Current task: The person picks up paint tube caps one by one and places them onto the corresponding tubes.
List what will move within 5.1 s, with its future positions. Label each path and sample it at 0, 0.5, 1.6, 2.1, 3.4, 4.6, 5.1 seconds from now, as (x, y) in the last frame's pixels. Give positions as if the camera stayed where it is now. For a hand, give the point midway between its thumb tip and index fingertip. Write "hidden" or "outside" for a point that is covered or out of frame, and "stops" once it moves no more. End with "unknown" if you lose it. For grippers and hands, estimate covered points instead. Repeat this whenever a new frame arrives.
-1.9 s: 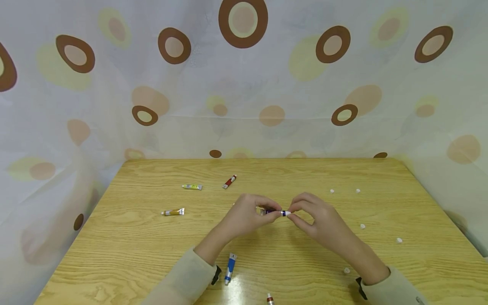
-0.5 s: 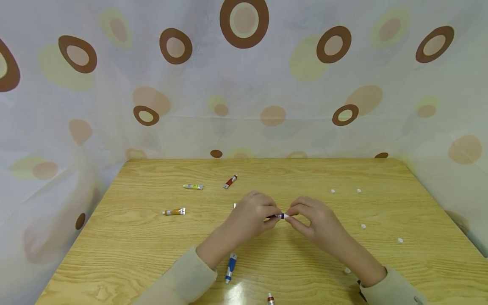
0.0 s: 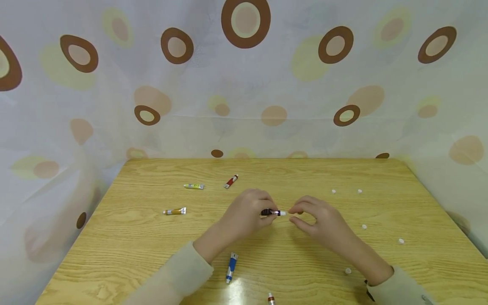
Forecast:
purple paint tube: (271, 213) (257, 207) (250, 209) (248, 212) stops
small white cap: (283, 213) (269, 206) (259, 210) (256, 212) stops
small white cap: (348, 271) (348, 271) (348, 271) (348, 271) (349, 273) (344, 267) (341, 259)
left hand: (281, 213) (268, 207) (260, 209) (257, 211) (257, 211) (255, 212) (249, 220)
right hand: (294, 215) (306, 217) (331, 235) (341, 251) (345, 271) (341, 265) (338, 257)

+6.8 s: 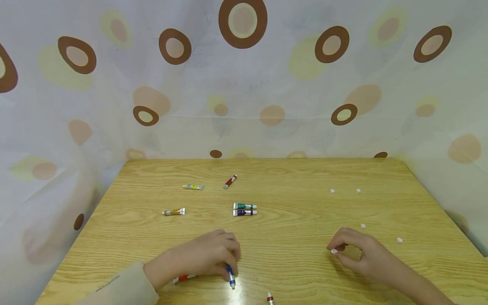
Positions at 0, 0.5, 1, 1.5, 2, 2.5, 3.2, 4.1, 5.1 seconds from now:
blue paint tube: (230, 274) (234, 263) (236, 247) (240, 229) (254, 221) (262, 218) (266, 219) stops
orange-red paint tube: (185, 277) (185, 277) (185, 277) (185, 277) (196, 278) hidden hidden hidden hidden
small white cap: (334, 251) (333, 250) (333, 242) (323, 230) (306, 223) (288, 220) (281, 220) stops
left hand: (240, 274) (243, 261) (246, 248) (250, 229) (263, 221) (271, 220) (275, 220) stops
right hand: (333, 249) (333, 249) (332, 241) (323, 228) (306, 222) (292, 219) (285, 220) stops

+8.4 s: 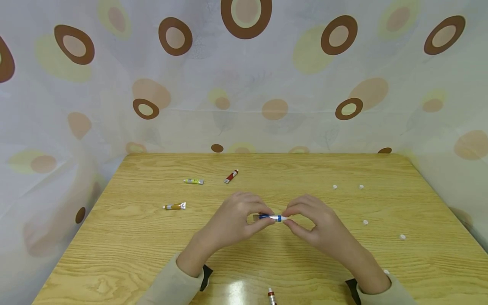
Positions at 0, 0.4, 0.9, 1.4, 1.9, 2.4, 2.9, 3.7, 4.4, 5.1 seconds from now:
blue paint tube: (270, 218) (271, 217) (271, 218) (270, 218) (272, 218) (262, 208) (251, 209) (248, 212) stops
small white cap: (285, 219) (285, 218) (284, 220) (284, 218) (284, 218) (275, 209) (263, 209) (259, 212) stops
left hand: (279, 218) (279, 217) (278, 217) (277, 216) (278, 216) (270, 209) (260, 209) (258, 213) stops
right hand: (286, 217) (286, 216) (287, 219) (284, 217) (285, 218) (299, 212) (342, 212) (377, 234) (385, 261) (382, 273)

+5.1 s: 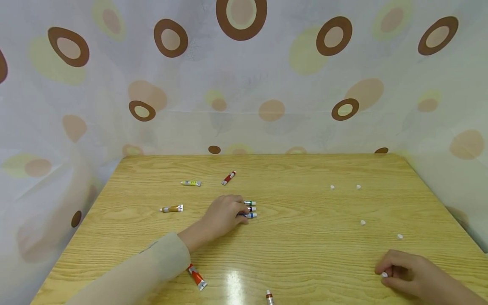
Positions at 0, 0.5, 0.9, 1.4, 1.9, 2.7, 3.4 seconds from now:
small white cap: (384, 274) (384, 274) (383, 273) (381, 271) (381, 271) (377, 263) (375, 253)
left hand: (255, 216) (255, 215) (254, 215) (254, 215) (254, 215) (249, 191) (241, 177)

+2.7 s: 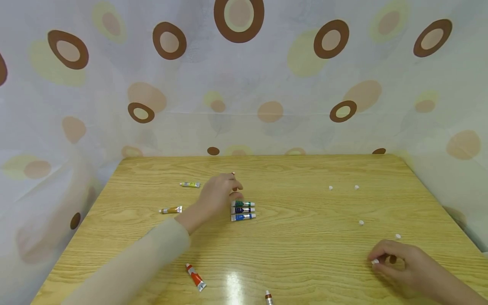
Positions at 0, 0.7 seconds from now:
small white cap: (375, 262) (373, 252)
left hand: (248, 192) (240, 178)

